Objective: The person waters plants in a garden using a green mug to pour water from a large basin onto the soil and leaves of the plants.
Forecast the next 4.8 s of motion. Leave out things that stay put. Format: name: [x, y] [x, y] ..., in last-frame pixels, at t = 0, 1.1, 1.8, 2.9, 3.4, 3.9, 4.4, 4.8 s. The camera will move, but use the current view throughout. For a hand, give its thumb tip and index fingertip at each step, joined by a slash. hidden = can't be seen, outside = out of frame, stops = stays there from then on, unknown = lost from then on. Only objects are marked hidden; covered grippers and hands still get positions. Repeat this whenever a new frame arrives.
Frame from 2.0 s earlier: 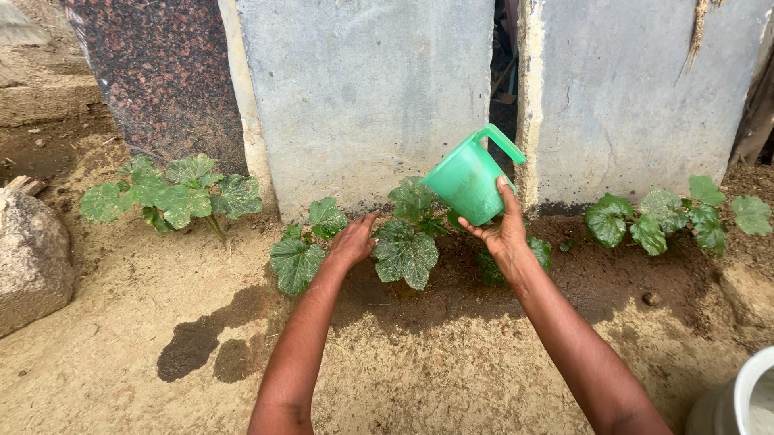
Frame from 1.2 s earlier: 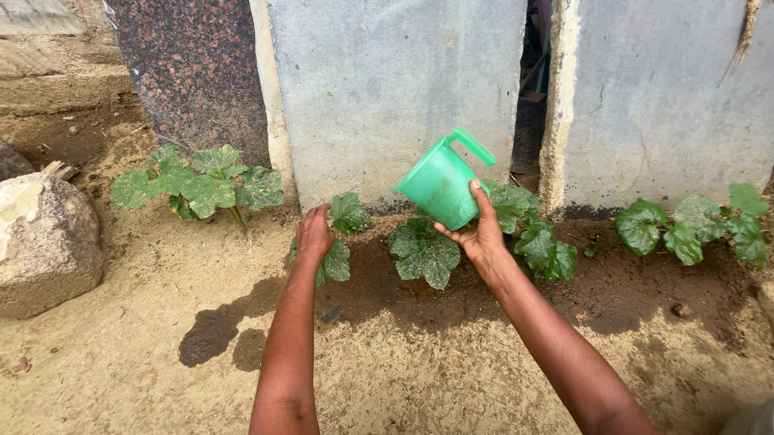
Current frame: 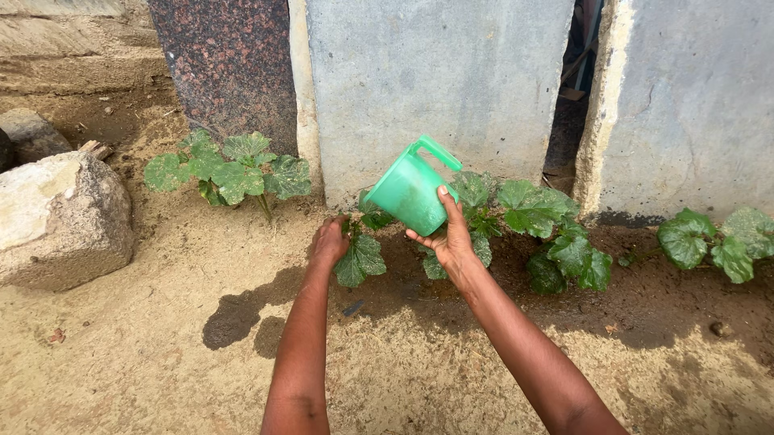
green plastic mug: [411, 193] [398, 197] [396, 199] [400, 200] [404, 199] [417, 188] [460, 179] [493, 181]
left hand: [343, 241]/[346, 218] [346, 241]/[349, 220] [351, 246]/[353, 225] [352, 242]/[356, 222] [354, 241]/[355, 223] [358, 235]/[364, 215] [406, 225]/[409, 208] [430, 225]/[430, 207]
right hand: [440, 192]/[446, 194] [426, 197]/[433, 196] [419, 199]/[429, 197] [424, 199]/[435, 199] [429, 198]/[438, 198] [445, 187]/[448, 188] [491, 179]/[490, 180] [528, 181]/[514, 184]

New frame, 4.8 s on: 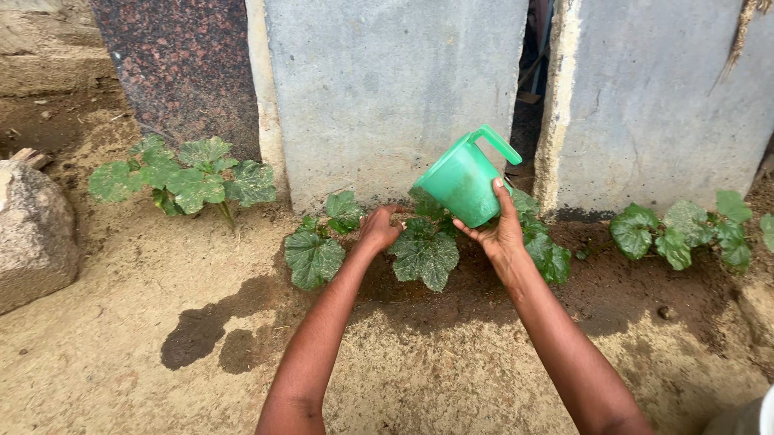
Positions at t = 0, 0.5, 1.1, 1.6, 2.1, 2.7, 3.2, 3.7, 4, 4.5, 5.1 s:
green plastic mug: [463, 182] [489, 186] [508, 184] [509, 181] [513, 182] [510, 182] [508, 183] [513, 182] stops
left hand: [403, 227]/[402, 209] [414, 230]/[413, 212] [414, 231]/[412, 211] [416, 235]/[414, 217] [415, 231]/[413, 210] [418, 230]/[413, 207] [418, 232]/[413, 209] [417, 231]/[414, 208] [419, 230]/[415, 206] stops
right hand: [497, 182]/[483, 185] [522, 191]/[520, 188] [545, 190]/[542, 190] [545, 187]/[544, 185] [549, 186]/[547, 187] [545, 187]/[545, 186] [542, 187]/[544, 188] [547, 185]/[548, 186] [548, 187]/[549, 187] [551, 187]/[555, 188] [547, 188]/[549, 188]

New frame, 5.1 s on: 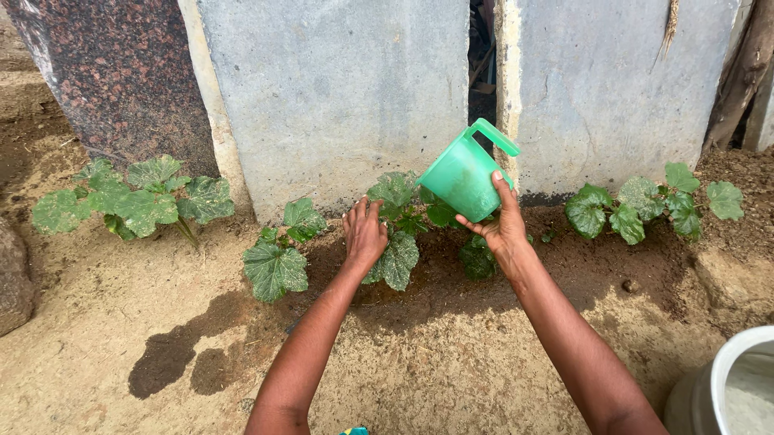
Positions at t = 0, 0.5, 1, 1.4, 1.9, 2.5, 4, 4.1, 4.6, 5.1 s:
green plastic mug: [464, 176] [464, 176] [474, 176] [476, 174] [500, 176] [533, 175] [555, 180] [555, 180] [558, 180] [576, 173]
left hand: [379, 228]/[375, 201] [383, 231]/[382, 206] [391, 233]/[393, 209] [392, 233]/[395, 210] [408, 235]/[413, 212] [430, 234]/[437, 213] [459, 265]/[464, 242] [457, 264]/[464, 241] [455, 262]/[464, 238] [457, 256]/[462, 230]
right hand: [494, 178]/[500, 178] [492, 178]/[498, 177] [503, 177]/[509, 179] [507, 176]/[513, 178] [533, 176]/[533, 180] [568, 178]/[569, 180] [590, 183]/[593, 185] [590, 182]/[595, 185] [594, 183]/[595, 187] [613, 174]/[608, 178]

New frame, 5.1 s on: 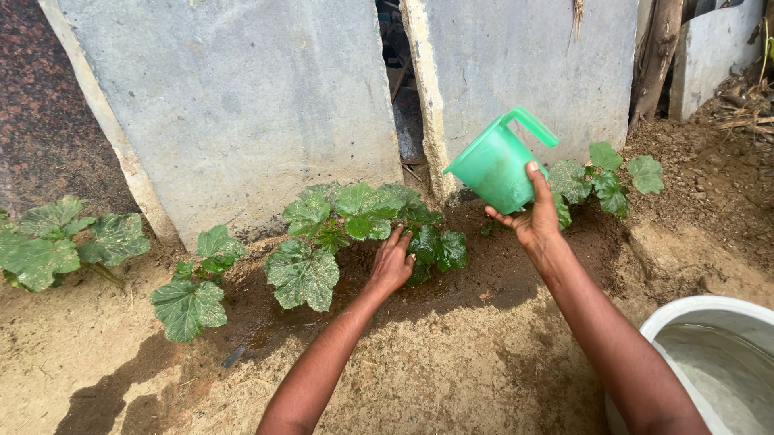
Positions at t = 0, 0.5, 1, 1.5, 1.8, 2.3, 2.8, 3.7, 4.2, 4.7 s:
green plastic mug: [498, 168] [538, 158] [589, 164] [591, 168] [584, 172] [577, 176] [574, 174] [587, 171] [634, 166] [657, 171]
left hand: [403, 261]/[406, 235] [405, 266]/[409, 236] [427, 271]/[437, 243] [468, 256]/[489, 228] [468, 246]/[499, 226] [473, 247]/[501, 235] [476, 248]/[498, 227] [480, 247]/[504, 221] [500, 257]/[525, 230] [503, 261]/[532, 236]
right hand: [529, 166]/[532, 168] [570, 158]/[577, 162] [625, 165]/[632, 169] [624, 168]/[622, 172] [617, 172]/[617, 179] [611, 176]/[609, 183] [606, 173]/[608, 179] [619, 172]/[618, 179] [670, 167]/[669, 175] [693, 173]/[696, 188]

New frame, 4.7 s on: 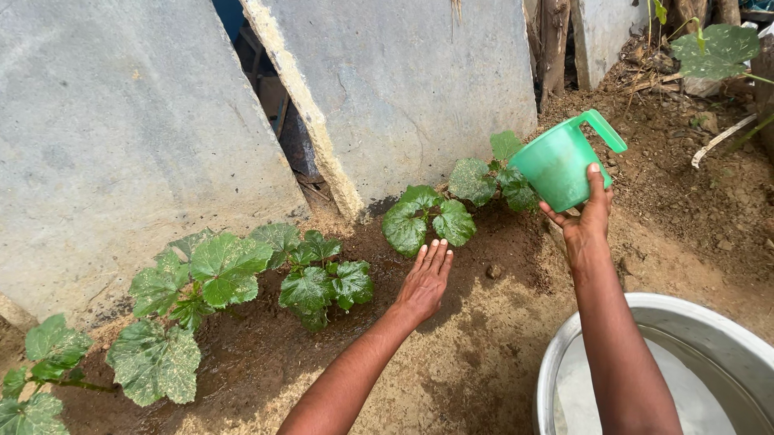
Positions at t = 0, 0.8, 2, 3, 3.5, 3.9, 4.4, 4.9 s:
green plastic mug: [560, 166] [563, 160] [529, 166] [475, 187] [475, 186] [457, 194] [389, 210] [364, 213]
left hand: [423, 281]/[449, 249] [426, 286]/[456, 251] [399, 269]/[421, 234] [399, 277]/[414, 236] [381, 272]/[404, 233] [340, 272]/[370, 234] [283, 275]/[290, 237] [282, 287]/[310, 255]
right hand: [592, 166]/[601, 178] [590, 161]/[617, 178] [563, 166]/[562, 171] [502, 184]/[507, 181] [502, 183]/[507, 180] [487, 191]/[492, 185] [413, 202]/[423, 191] [390, 205]/[399, 195]

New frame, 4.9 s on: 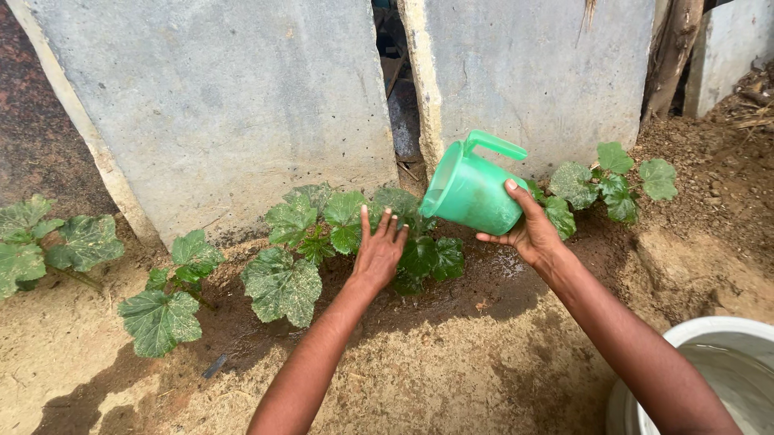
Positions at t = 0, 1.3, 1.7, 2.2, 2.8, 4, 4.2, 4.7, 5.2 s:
green plastic mug: [473, 192] [460, 201] [469, 195] [475, 194] [426, 192] [368, 200] [365, 201] [363, 202] [370, 202]
left hand: [374, 248]/[402, 225] [392, 275]/[410, 256] [383, 274]/[400, 251] [396, 273]/[411, 252] [326, 231]/[334, 208] [315, 247]/[320, 231] stops
right hand: [508, 187]/[505, 183] [487, 197]/[496, 188] [499, 194]/[506, 187] [507, 193]/[513, 188] [457, 189]/[462, 182] [388, 194]/[403, 178] [386, 194]/[400, 179] [384, 195]/[400, 180] [393, 195]/[407, 182]

